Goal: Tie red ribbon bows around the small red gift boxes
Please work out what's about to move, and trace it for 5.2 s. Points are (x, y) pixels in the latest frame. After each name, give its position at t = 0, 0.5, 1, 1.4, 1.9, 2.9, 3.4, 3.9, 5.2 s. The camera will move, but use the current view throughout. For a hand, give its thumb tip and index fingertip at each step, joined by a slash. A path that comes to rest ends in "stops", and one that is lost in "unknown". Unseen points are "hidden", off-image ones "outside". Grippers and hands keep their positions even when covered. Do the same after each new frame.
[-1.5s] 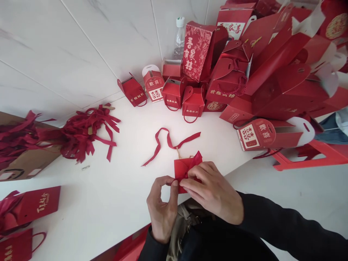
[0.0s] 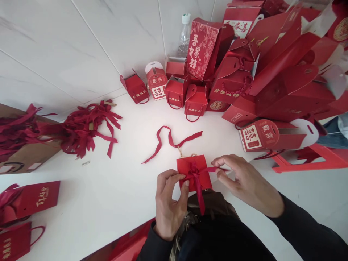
small red gift box with gold handle: (194, 173) (193, 173) (195, 173) (195, 172) (195, 173) (196, 180) (188, 177) (180, 175) (186, 171)
red satin ribbon: (195, 174) (194, 174) (195, 173) (195, 170) (195, 171) (197, 176) (189, 176) (181, 176) (184, 169)
left hand: (183, 182)/(185, 177) (180, 178)/(182, 181) (177, 179)/(181, 183) (178, 179)/(178, 178) (180, 179)/(181, 180) (185, 186)/(184, 187) unknown
right hand: (217, 167)/(214, 168) (204, 163)/(205, 168) (208, 161)/(209, 165) (212, 161)/(209, 153) (207, 162)/(205, 161) unknown

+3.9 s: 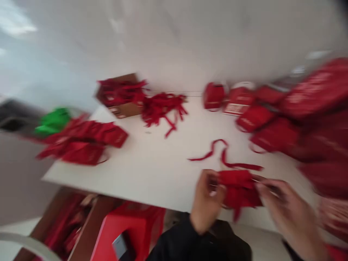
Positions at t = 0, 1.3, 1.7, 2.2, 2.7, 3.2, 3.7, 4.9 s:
small red gift box with gold handle: (238, 188) (248, 189) (247, 188) (246, 190) (246, 189) (244, 188) (242, 187) (252, 188)
red satin ribbon: (239, 190) (247, 187) (247, 186) (246, 186) (248, 186) (249, 185) (245, 185) (251, 185)
left hand: (226, 184)/(222, 180) (230, 182)/(228, 173) (232, 181)/(229, 171) (225, 185)/(227, 172) (229, 185)/(229, 197) (245, 177)/(245, 178) (240, 174)/(241, 167) (234, 182)/(233, 162)
right hand: (252, 182)/(251, 182) (271, 182)/(274, 186) (268, 186)/(269, 185) (274, 185)/(268, 179) (267, 183)/(265, 181) (255, 203)/(254, 207) (250, 198)/(250, 203) (271, 193)/(271, 185)

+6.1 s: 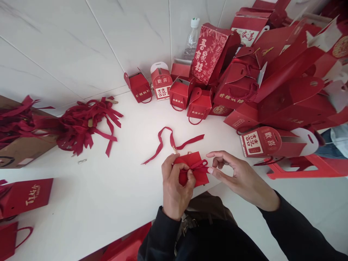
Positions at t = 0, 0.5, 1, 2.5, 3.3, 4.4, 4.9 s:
small red gift box with gold handle: (192, 170) (192, 170) (190, 170) (185, 175) stops
red satin ribbon: (195, 167) (196, 168) (190, 170) (184, 172) (187, 173) stops
left hand: (186, 170)/(188, 169) (186, 170)/(189, 169) (178, 173)/(177, 159) (158, 165)/(157, 169) (180, 176)/(179, 167) (163, 159)/(166, 165) (162, 162)/(166, 174)
right hand: (209, 166)/(207, 158) (206, 158)/(209, 162) (206, 173)/(204, 158) (203, 176)/(197, 162) (198, 173)/(196, 175) (200, 176)/(199, 173) (201, 176)/(201, 171)

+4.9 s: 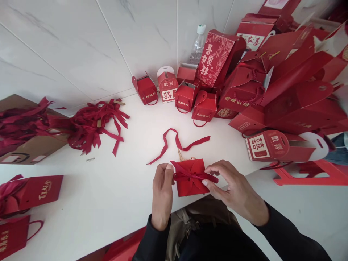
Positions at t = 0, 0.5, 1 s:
left hand: (168, 162)/(172, 174) (173, 160)/(176, 167) (179, 159)/(178, 164)

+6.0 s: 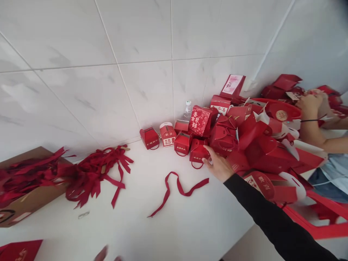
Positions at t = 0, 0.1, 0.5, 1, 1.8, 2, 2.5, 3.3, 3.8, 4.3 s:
red satin ribbon: (177, 178) (177, 178) (177, 177) (167, 187) (155, 190) (168, 191) (176, 200) (196, 217) (215, 241) (213, 242)
small red gift box with red handle: (198, 152) (198, 152) (200, 150) (199, 150) (187, 197) (179, 224) (179, 231) (179, 231) (183, 227) (183, 227)
right hand: (206, 158)/(205, 146) (205, 158)/(204, 145) (204, 152)/(210, 143) (204, 149)/(210, 143) (206, 184)/(211, 201) (197, 209)/(203, 232) (189, 198)/(177, 194) (189, 204)/(183, 213) (197, 202)/(203, 213) (189, 210)/(194, 224)

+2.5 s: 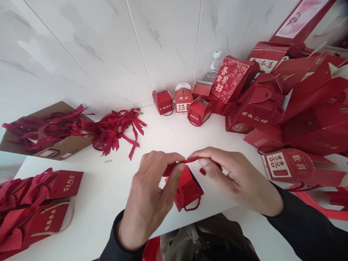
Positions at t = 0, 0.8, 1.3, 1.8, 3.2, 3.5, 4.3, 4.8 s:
red satin ribbon: (186, 161) (205, 179) (220, 200) (217, 200) (212, 170) (211, 170) (211, 171) (164, 195)
small red gift box with red handle: (186, 188) (186, 188) (189, 185) (190, 184) (182, 195) (182, 196) (183, 196) (192, 190)
left hand: (179, 165)/(185, 163) (190, 175)/(191, 173) (184, 180)/(190, 175) (189, 181)/(193, 180) (174, 205)/(164, 192) (174, 205)/(164, 191) (174, 199)/(176, 203) (143, 197)/(144, 199)
right hand: (202, 160)/(189, 155) (200, 166)/(192, 173) (208, 166)/(212, 177) (198, 172)/(200, 184) (188, 196)/(191, 206) (185, 197)/(186, 207) (181, 195)/(185, 205) (201, 199)/(192, 174)

